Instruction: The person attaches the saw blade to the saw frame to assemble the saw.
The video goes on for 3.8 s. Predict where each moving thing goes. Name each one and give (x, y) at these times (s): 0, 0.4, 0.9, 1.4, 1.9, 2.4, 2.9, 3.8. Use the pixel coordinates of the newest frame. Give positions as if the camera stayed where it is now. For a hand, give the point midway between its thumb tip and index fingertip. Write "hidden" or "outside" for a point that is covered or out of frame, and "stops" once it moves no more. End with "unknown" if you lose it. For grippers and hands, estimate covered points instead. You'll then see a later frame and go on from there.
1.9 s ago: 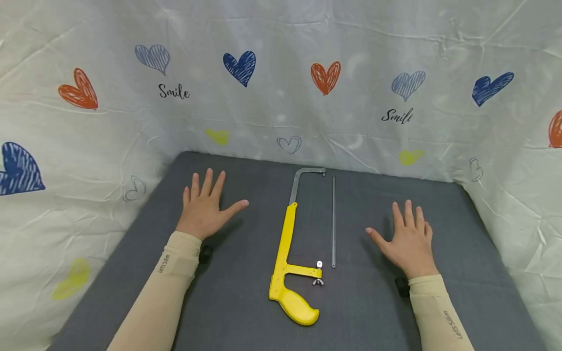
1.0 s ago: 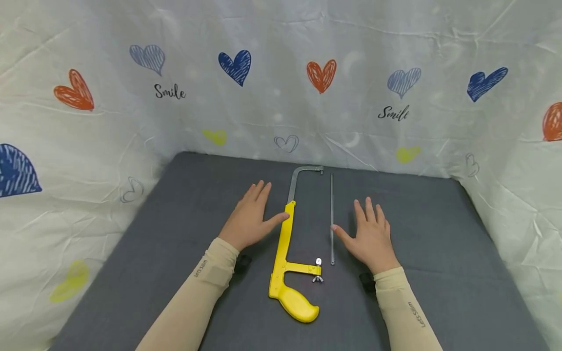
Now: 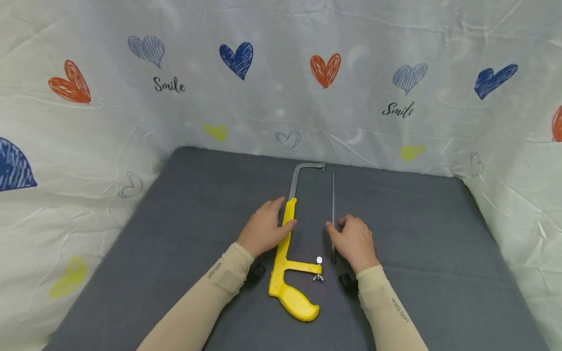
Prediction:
thin metal saw blade: (334, 217) (333, 216) (334, 216) (333, 216) (333, 215) (327, 215) (324, 213) (323, 212)

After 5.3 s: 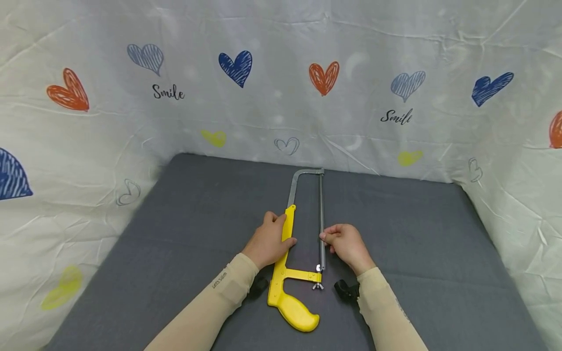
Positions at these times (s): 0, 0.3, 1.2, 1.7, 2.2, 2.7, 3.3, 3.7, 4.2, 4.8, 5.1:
right hand: (304, 233) (304, 232) (304, 234) (303, 234) (303, 236) (306, 244) (303, 282) (303, 284) stops

